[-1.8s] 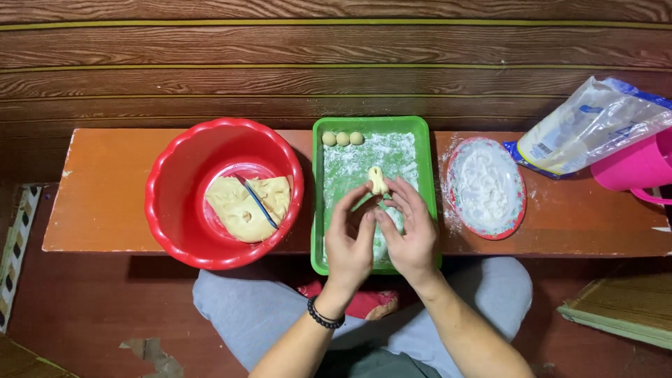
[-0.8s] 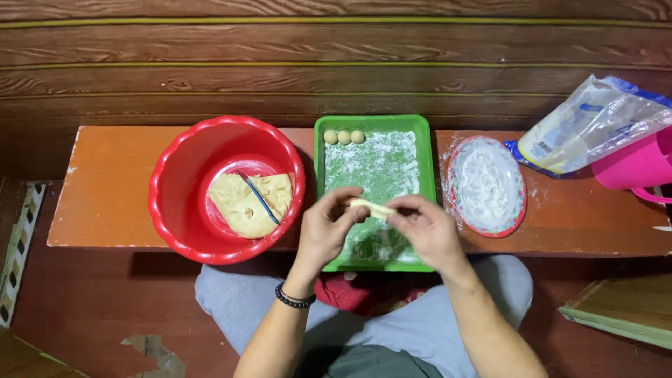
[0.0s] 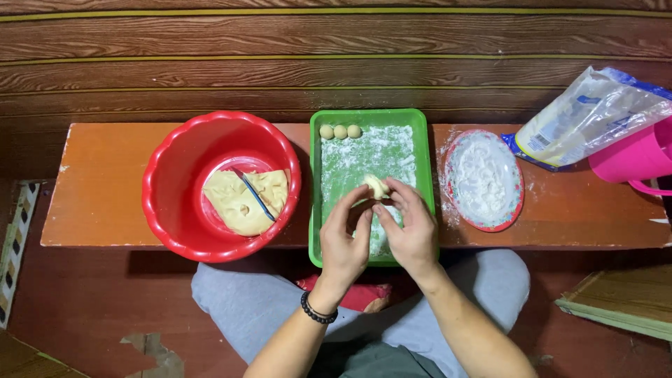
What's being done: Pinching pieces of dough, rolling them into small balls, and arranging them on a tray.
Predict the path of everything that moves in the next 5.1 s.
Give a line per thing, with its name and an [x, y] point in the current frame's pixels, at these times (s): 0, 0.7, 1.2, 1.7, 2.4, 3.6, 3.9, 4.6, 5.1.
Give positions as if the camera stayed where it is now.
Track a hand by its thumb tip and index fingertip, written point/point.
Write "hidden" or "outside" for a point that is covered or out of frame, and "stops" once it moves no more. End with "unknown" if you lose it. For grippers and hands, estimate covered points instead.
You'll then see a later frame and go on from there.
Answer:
small piece of pale yellow dough: [376, 187] [365, 209] [374, 205] [367, 195] [377, 208] [371, 202] [369, 204] hidden hidden
left hand: [368, 211]/[366, 185] [372, 214]/[366, 200] [366, 219]/[365, 200] [353, 203]/[345, 188] [376, 215]/[371, 196] [374, 210]/[364, 186] [370, 209]/[364, 195] [301, 186]/[342, 161] [325, 189]/[361, 170]
right hand: [376, 208]/[391, 177] [376, 219]/[377, 199] [384, 209]/[386, 189] [395, 204]/[398, 178] [382, 219]/[389, 191] [378, 219]/[395, 171] [378, 218]/[380, 187] [321, 260]/[329, 193] [311, 286]/[310, 230]

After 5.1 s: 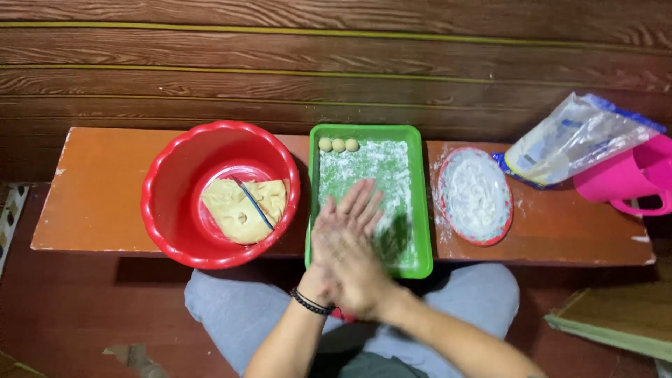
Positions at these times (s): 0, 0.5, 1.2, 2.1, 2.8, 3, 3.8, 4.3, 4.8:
small piece of pale yellow dough: hidden [373, 242] [343, 184] hidden hidden [461, 202] hidden hidden hidden
left hand: [327, 195]/[362, 178] [367, 229]/[375, 221] [339, 155]/[343, 166] [373, 246]/[392, 237] [373, 211]/[395, 208] [388, 234]/[401, 232] [369, 215]/[380, 208] [323, 198]/[352, 184] [355, 223]/[383, 219]
right hand: [311, 289]/[312, 234] [370, 199]/[370, 173] [386, 219]/[384, 215] [361, 219]/[369, 180] [393, 255]/[388, 239] [452, 206]/[459, 192] [375, 221]/[376, 193] [313, 266]/[313, 234] [318, 261]/[316, 258]

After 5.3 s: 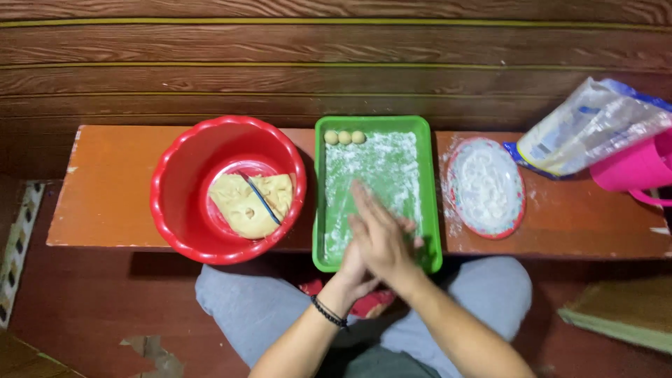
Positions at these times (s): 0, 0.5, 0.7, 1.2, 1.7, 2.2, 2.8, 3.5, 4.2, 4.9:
left hand: [344, 217]/[371, 209] [343, 198]/[370, 194] [376, 223]/[376, 204] [374, 221]/[370, 203] [369, 224]/[369, 210] [371, 225]/[371, 211] [375, 228]/[374, 214] [375, 219]/[373, 208] [357, 223]/[356, 211] [348, 215]/[343, 201]
right hand: [350, 219]/[349, 188] [343, 238]/[337, 210] [389, 198]/[381, 180] [378, 225]/[376, 208] [381, 225]/[379, 209] [386, 220]/[386, 204] [382, 228]/[384, 215] [382, 221]/[382, 207] [400, 219]/[395, 206] [412, 212]/[411, 198]

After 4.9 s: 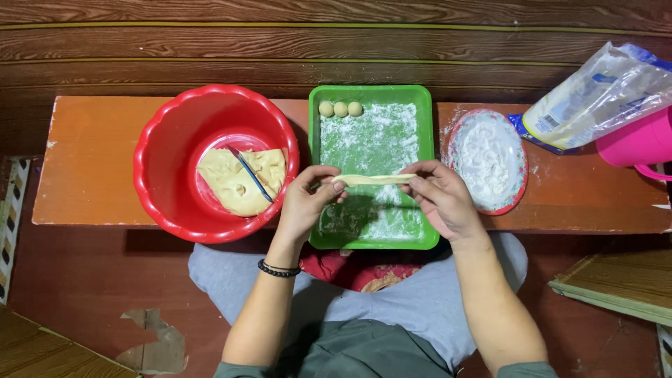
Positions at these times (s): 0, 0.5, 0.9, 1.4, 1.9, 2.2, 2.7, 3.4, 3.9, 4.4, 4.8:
small piece of pale yellow dough: [374, 180] [376, 180] [368, 196] [371, 200] [373, 196] [373, 194] [374, 187] [377, 176] [372, 196] stops
left hand: [344, 184]/[338, 169] [373, 200]/[368, 176] [377, 204]/[366, 174] [369, 210]/[372, 191] [364, 199]/[365, 186] [356, 200]/[360, 186] [346, 188]/[349, 177] [370, 198]/[368, 173] [374, 204]/[370, 175] [366, 209]/[369, 195] [369, 208]/[369, 195]
right hand: [412, 180]/[411, 165] [373, 192]/[378, 174] [379, 198]/[380, 183] [388, 199]/[383, 187] [386, 198]/[385, 184] [399, 193]/[393, 181] [405, 188]/[399, 176] [377, 192]/[381, 169] [387, 195]/[382, 181] [382, 205]/[378, 187] [373, 209]/[374, 192]

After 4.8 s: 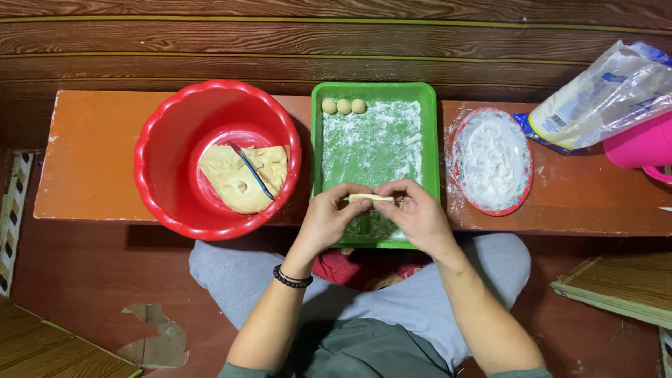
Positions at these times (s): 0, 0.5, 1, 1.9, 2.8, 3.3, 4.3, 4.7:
small piece of pale yellow dough: [371, 197] [374, 198] [374, 190] [380, 175] [372, 200] [369, 201] [372, 195] [372, 186]
left hand: [370, 206]/[371, 193] [358, 201]/[360, 188] [349, 192]/[355, 181] [374, 212]/[374, 178] [369, 208]/[371, 194] [370, 210]/[369, 199] [353, 199]/[353, 184] [348, 189]/[345, 177]
right hand: [374, 207]/[376, 189] [392, 200]/[389, 178] [400, 193]/[395, 168] [376, 194]/[390, 165] [387, 206]/[384, 189] [379, 207]/[375, 195] [398, 193]/[391, 182] [400, 189]/[399, 177]

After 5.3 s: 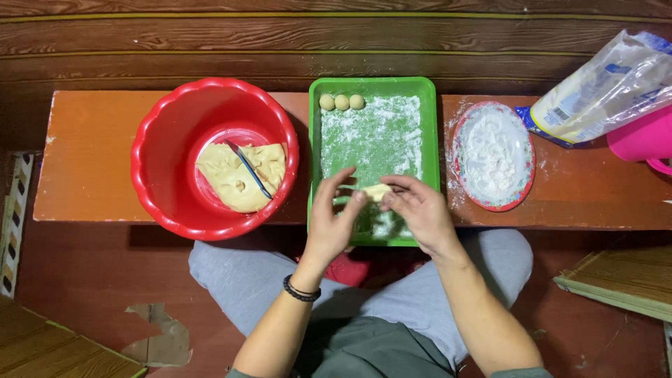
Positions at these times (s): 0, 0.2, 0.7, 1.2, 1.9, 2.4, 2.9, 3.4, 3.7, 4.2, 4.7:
small piece of pale yellow dough: [376, 191] [371, 195] [370, 196] [373, 190] [375, 174] [377, 184] [368, 199] [371, 194] [371, 188] [373, 181] [381, 174]
left hand: [362, 195]/[354, 170] [377, 205]/[375, 192] [369, 206]/[368, 193] [358, 195]/[361, 184] [356, 193]/[355, 169] [351, 187]/[352, 168] [374, 210]/[373, 198] [360, 199]/[362, 185] [356, 192]/[357, 178] [346, 187]/[345, 173] [370, 225]/[371, 170]
right hand: [386, 196]/[384, 177] [382, 201]/[378, 186] [382, 202]/[379, 185] [391, 192]/[387, 180] [391, 184]/[395, 168] [389, 191]/[392, 167] [382, 202]/[381, 190] [384, 194]/[379, 183] [387, 193]/[383, 178] [404, 184]/[396, 170] [380, 194]/[385, 170]

